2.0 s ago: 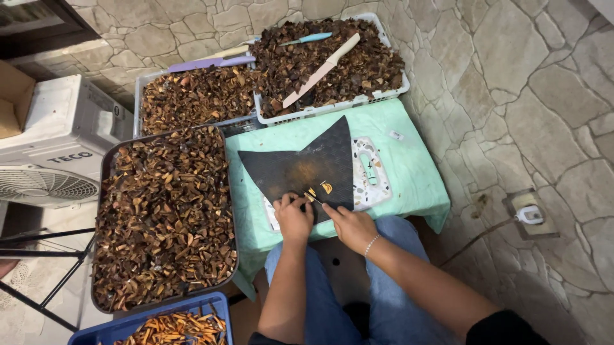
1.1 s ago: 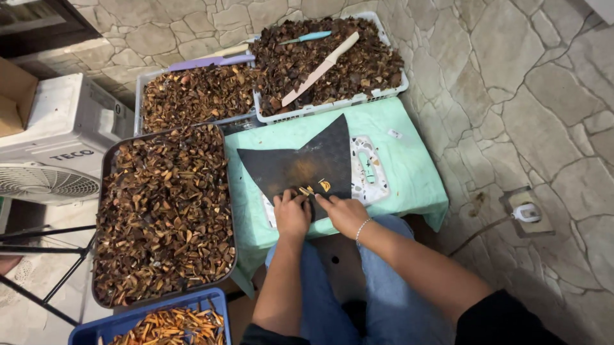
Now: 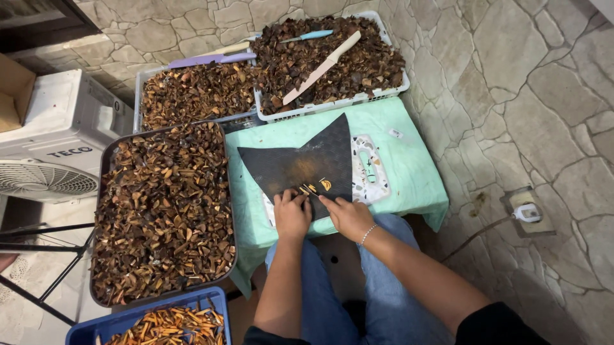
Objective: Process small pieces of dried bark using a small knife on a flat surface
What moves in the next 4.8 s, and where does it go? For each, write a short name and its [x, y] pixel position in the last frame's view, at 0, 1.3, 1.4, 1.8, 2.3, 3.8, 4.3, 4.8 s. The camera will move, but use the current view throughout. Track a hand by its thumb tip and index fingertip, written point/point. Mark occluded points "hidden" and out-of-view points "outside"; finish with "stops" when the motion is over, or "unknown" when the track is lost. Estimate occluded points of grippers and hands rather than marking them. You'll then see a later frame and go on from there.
small green-handled knife: [318, 196] [319, 191] [320, 191] [324, 184] [324, 186] [319, 190] [323, 185] [337, 176]
right hand: [331, 210]/[319, 199] [335, 207]/[323, 196] [336, 206]/[323, 194] [339, 204]/[327, 189] [337, 208]/[326, 192] [335, 211]/[321, 193] [337, 208]/[325, 188] [343, 199]/[340, 177]

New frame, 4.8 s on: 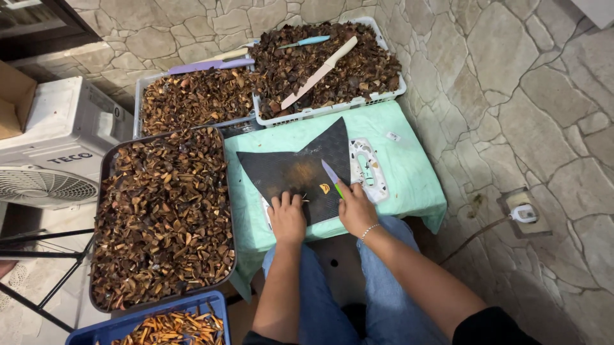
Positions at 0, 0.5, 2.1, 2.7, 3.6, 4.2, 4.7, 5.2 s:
left hand: [300, 204]/[300, 202] [299, 205]/[299, 204] [226, 333]/[225, 323] [303, 202]/[301, 201] [186, 323]/[185, 324] unknown

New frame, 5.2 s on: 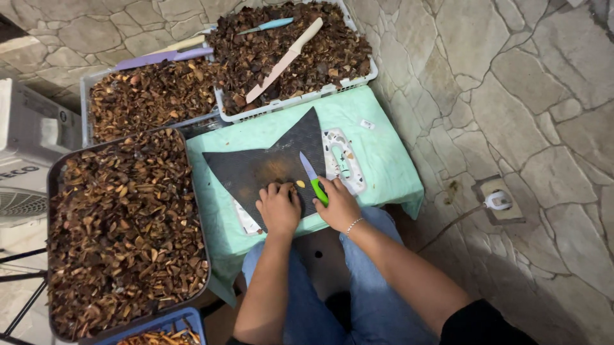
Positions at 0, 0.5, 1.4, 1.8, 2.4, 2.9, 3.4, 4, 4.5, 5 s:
small green-handled knife: [314, 179] [313, 181] [297, 193] stops
left hand: [294, 195]/[291, 188] [285, 204]/[284, 197] [288, 205]/[290, 196] [288, 206]/[290, 197] [289, 207]/[291, 199] stops
right hand: [317, 201]/[319, 177] [321, 200]/[316, 179] [313, 215]/[301, 193] [313, 216]/[299, 194] stops

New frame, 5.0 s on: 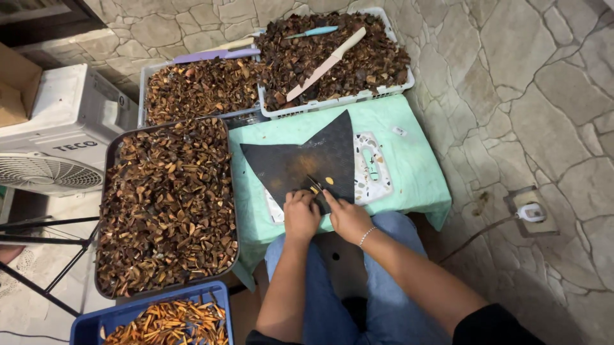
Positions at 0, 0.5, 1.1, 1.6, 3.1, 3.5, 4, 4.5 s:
small green-handled knife: [321, 189] [334, 181] [335, 183] [335, 180] [339, 180] [326, 193] [326, 193] [332, 191]
small oval bark chip: [329, 180] [328, 180] [329, 180] [329, 180] [328, 179] [318, 188] stops
left hand: [313, 204]/[316, 198] [328, 205]/[326, 187] [332, 203]/[328, 185] [333, 201]/[329, 185] [318, 200]/[312, 189] [308, 203]/[308, 188] [309, 203]/[306, 184] [311, 202]/[313, 184]
right hand: [334, 212]/[324, 190] [345, 202]/[337, 185] [346, 203]/[337, 188] [345, 199]/[337, 184] [347, 197]/[339, 182] [337, 207]/[327, 195] [334, 206]/[325, 193] [337, 202]/[331, 189]

